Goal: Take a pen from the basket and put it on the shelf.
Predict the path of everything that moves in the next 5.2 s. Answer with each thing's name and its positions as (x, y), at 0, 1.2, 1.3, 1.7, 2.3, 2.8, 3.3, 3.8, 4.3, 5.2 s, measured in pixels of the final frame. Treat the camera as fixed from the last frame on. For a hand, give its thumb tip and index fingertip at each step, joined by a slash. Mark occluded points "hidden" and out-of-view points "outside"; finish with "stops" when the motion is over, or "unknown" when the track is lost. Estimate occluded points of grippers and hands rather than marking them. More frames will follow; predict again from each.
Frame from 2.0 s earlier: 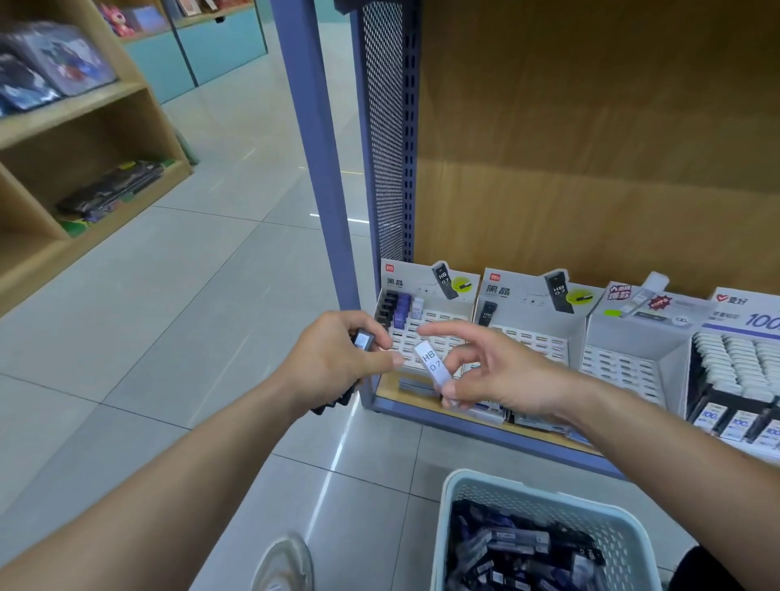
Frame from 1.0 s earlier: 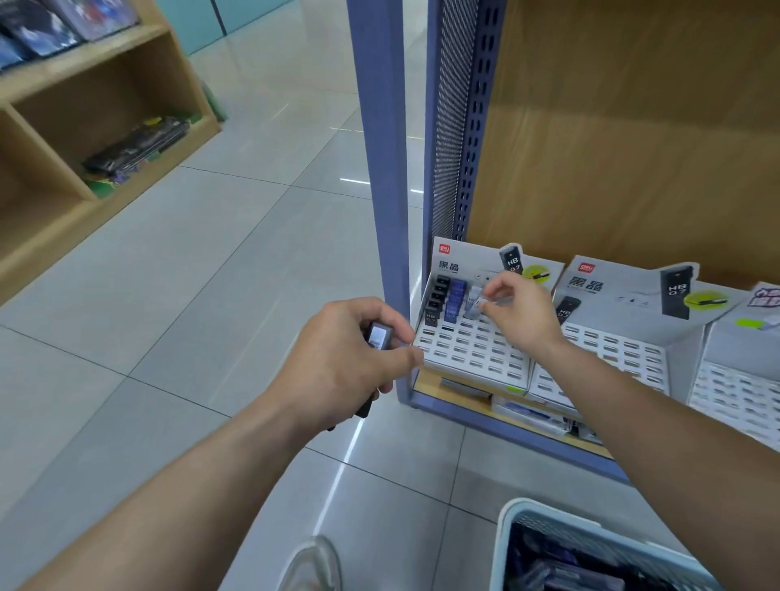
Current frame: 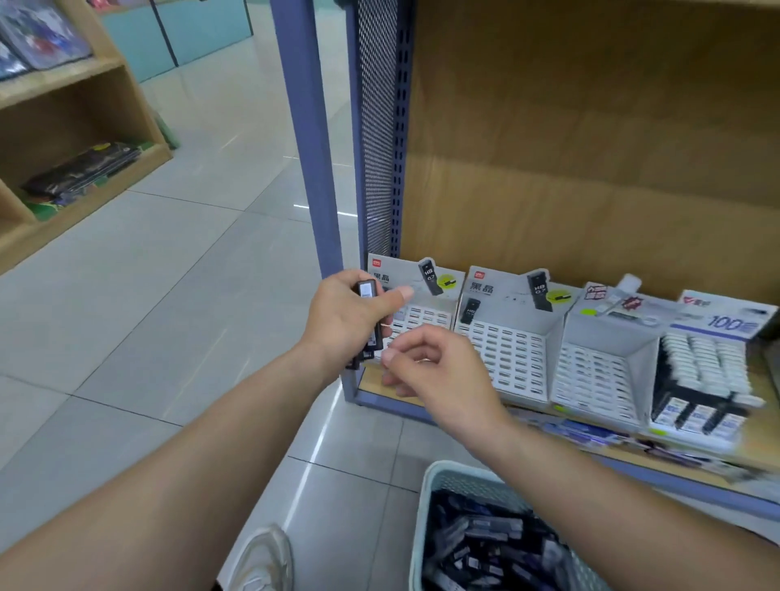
black pencil lead case: (369, 345) (443, 335) (445, 337) (438, 347) (427, 340) (370, 321) (366, 321) (364, 323) hidden hidden
black pencil lead case: hidden hidden hidden hidden hidden hidden hidden hidden (371, 340) (464, 330)
left hand: (410, 288)/(383, 300) (432, 314)/(425, 310) (437, 314)/(427, 314) (429, 324)/(425, 317) (342, 339)/(338, 337) (306, 327)/(301, 327) (301, 320)/(297, 321) (297, 309)/(301, 314) (385, 279)/(392, 285) (454, 308)/(449, 305)
right hand: (385, 352)/(389, 353) (448, 337)/(442, 341) (433, 344)/(439, 341) (434, 350)/(424, 298) (428, 328)/(430, 317) (377, 313)/(379, 309) (372, 320)/(370, 316) (372, 322)/(365, 315) (417, 365)/(411, 363) (480, 334)/(471, 333)

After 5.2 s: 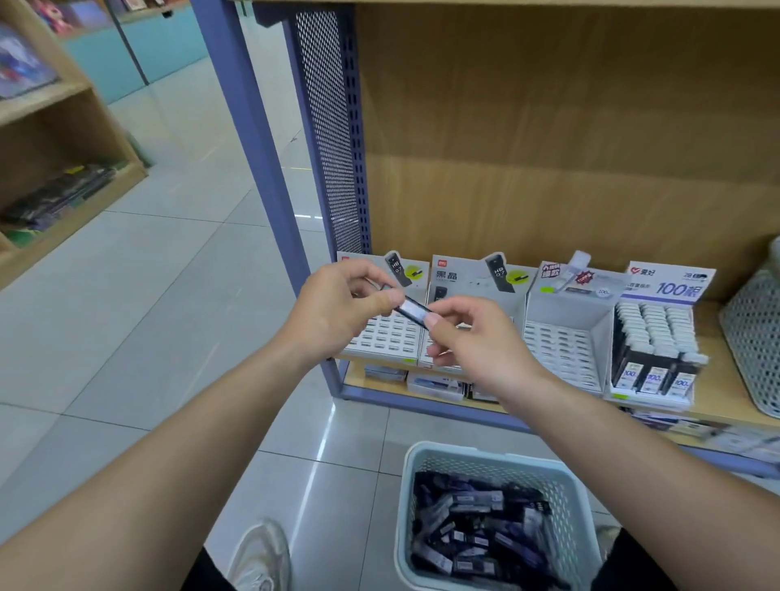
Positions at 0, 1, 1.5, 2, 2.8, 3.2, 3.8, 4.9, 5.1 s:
black pencil lead case: (412, 311) (391, 323) (346, 320) (337, 323) hidden hidden hidden hidden hidden
black pencil lead case: hidden hidden hidden hidden (323, 327) (382, 330) (406, 306) (392, 321) (381, 324)
clear pencil lead case: hidden hidden hidden hidden hidden hidden (373, 309) (341, 329) (310, 338)
left hand: (401, 291)/(396, 289) (298, 314)/(301, 321) (249, 323)/(251, 327) (256, 317)/(257, 323) (335, 257)/(352, 260) (391, 260)/(409, 270) (383, 298)/(383, 277) (358, 305)/(366, 285) (332, 320)/(316, 307)
right hand: (427, 313)/(419, 313) (395, 317)/(384, 302) (347, 308)/(349, 303) (341, 318)/(337, 312) (346, 348)/(340, 343) (384, 339)/(390, 336) (410, 325)/(403, 329) (394, 335)/(394, 323) (378, 338)/(376, 290)

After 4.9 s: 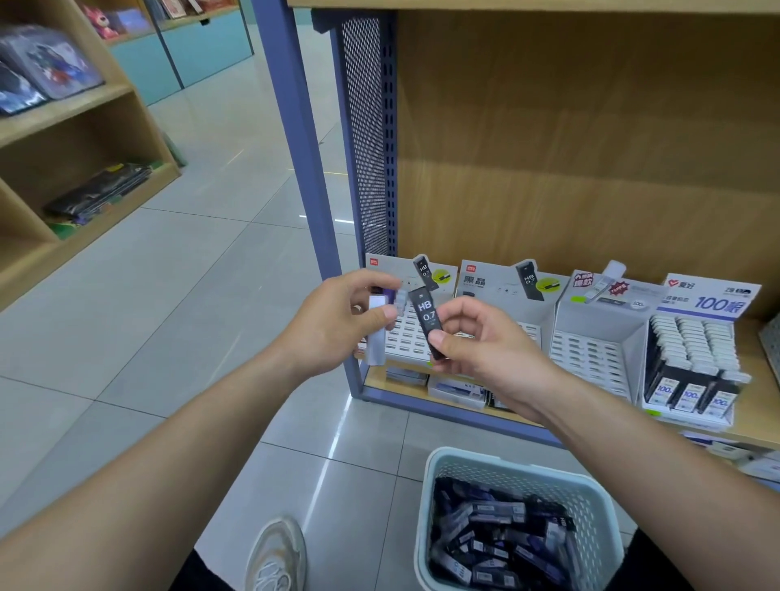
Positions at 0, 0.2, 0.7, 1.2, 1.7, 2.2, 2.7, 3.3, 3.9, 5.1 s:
black pencil lead case: (428, 323) (417, 326) (380, 331) (365, 331) stops
clear pencil lead case: (377, 329) (346, 337) (295, 343) (299, 335) (305, 333) (372, 353) (415, 317) (400, 311) stops
left hand: (394, 305)/(403, 286) (367, 319)/(352, 306) (295, 330)/(302, 320) (300, 322)/(305, 310) (307, 321)/(314, 308) (376, 345)/(370, 320) (341, 338)/(340, 324) (323, 330)/(324, 321) (334, 334)/(333, 326) (504, 551)/(488, 500)
right hand: (429, 337)/(430, 325) (411, 340)/(411, 292) (382, 316)/(385, 311) (368, 328)/(365, 323) (357, 309)/(347, 308) (382, 333)/(384, 324) (421, 310)/(420, 310) (407, 302)/(403, 301) (404, 308)/(399, 310) (608, 553)/(628, 530)

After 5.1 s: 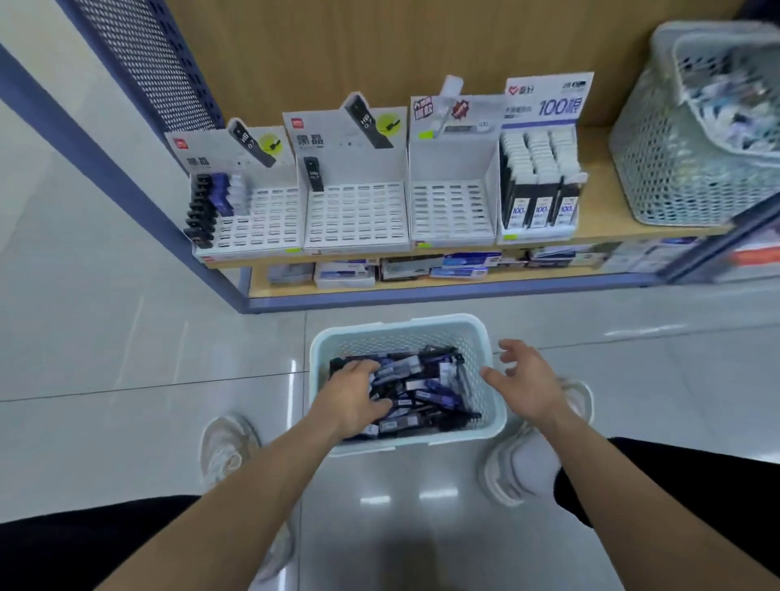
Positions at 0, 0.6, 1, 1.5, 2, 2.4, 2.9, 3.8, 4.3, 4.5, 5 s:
bunch of pencil lead cases: hidden hidden hidden hidden hidden hidden hidden hidden (395, 377) (391, 379) (379, 371)
left hand: (392, 400)/(376, 363) (394, 385)/(388, 354) (406, 388)/(401, 359) (433, 394)/(411, 362) (431, 396)/(409, 367) (435, 398)/(408, 369) (438, 402)/(408, 365) (434, 404)/(407, 364) (413, 402)/(388, 367) (406, 399)/(381, 371) (402, 385)/(390, 376)
right hand: (480, 370)/(499, 347) (479, 358)/(478, 367) (479, 357)/(480, 372) (479, 357)/(480, 373) (479, 357)/(480, 373) (479, 357)/(480, 373) (480, 357)/(480, 372) (480, 357)/(481, 371) (481, 357)/(481, 371) (480, 357)/(482, 370) (476, 353)/(484, 341)

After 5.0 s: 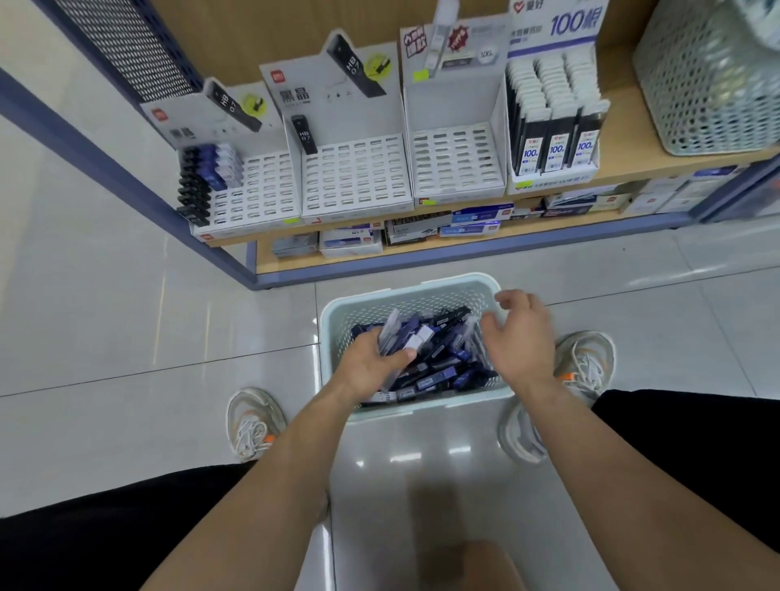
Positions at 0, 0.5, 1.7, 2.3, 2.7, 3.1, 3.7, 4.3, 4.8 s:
clear pencil lead case: (416, 344) (429, 330) (456, 245) (347, 192) (234, 176) (233, 145) (322, 129) stops
clear pencil lead case: hidden hidden (350, 256) (227, 243) (129, 245) (126, 222) (212, 187) (209, 187) (247, 155)
blue pencil lead case: (403, 335) (418, 325) (342, 224) (184, 215) (71, 215) (55, 187) (158, 149) (156, 148) (200, 116)
bunch of pencil lead cases: (390, 338) (399, 332) (316, 235) (158, 228) (49, 230) (33, 199) (136, 156) (135, 153) (178, 125)
left hand: (414, 350)/(401, 342) (428, 344)/(422, 339) (365, 260)/(336, 253) (214, 247)/(194, 237) (105, 242)/(75, 248) (100, 211)/(66, 208) (189, 175)/(172, 163) (188, 172)/(174, 160) (226, 141)/(216, 131)
right hand: (489, 312)/(497, 300) (428, 328)/(434, 326) (450, 207)/(409, 224) (328, 175)/(325, 178) (232, 155)/(229, 144) (225, 118)/(218, 110) (321, 117)/(322, 115) (326, 119)/(317, 113) (234, 85)/(239, 109)

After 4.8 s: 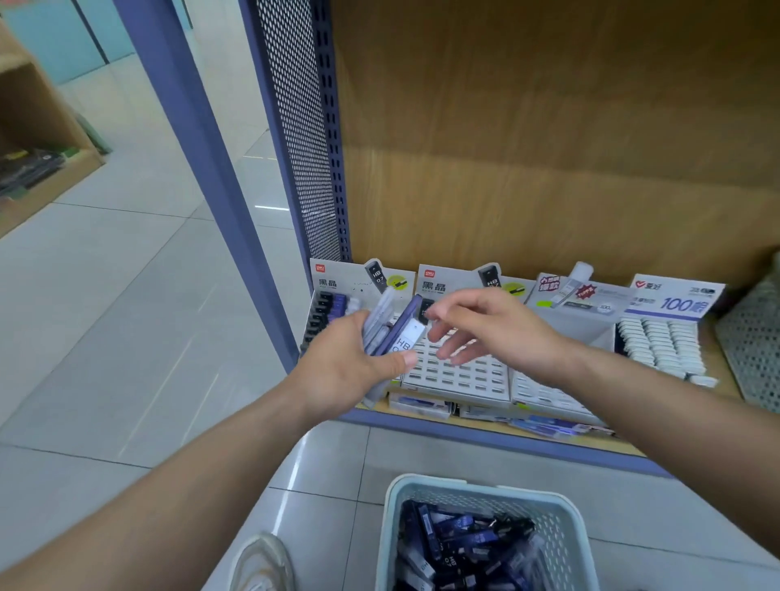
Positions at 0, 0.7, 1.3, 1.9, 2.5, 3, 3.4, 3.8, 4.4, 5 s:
clear pencil lead case: (402, 342) (455, 315) (445, 319) (440, 321) (439, 322) (439, 323) (439, 323) (439, 323) (439, 323) hidden
blue pencil lead case: (400, 324) (378, 323) (365, 319) (372, 317) (407, 319) (461, 303) (466, 316) (462, 319) (460, 316) hidden
bunch of pencil lead cases: (379, 325) (358, 324) (345, 319) (351, 316) (372, 315) (355, 324) (351, 325) (349, 325) (356, 324) (383, 318)
left hand: (417, 352)/(404, 335) (385, 345)/(380, 341) (372, 342)/(370, 334) (378, 339)/(377, 332) (409, 342)/(399, 335) (378, 352)/(372, 335) (374, 351)/(370, 339) (374, 351)/(369, 338) (376, 353)/(374, 336) (410, 345)/(407, 338)
right hand: (434, 308)/(428, 324) (472, 308)/(469, 305) (455, 311)/(454, 310) (442, 303)/(435, 298) (430, 289)/(432, 295) (480, 293)/(480, 290) (477, 311)/(476, 308) (474, 316)/(471, 313) (478, 306)/(468, 305) (425, 311)/(417, 313)

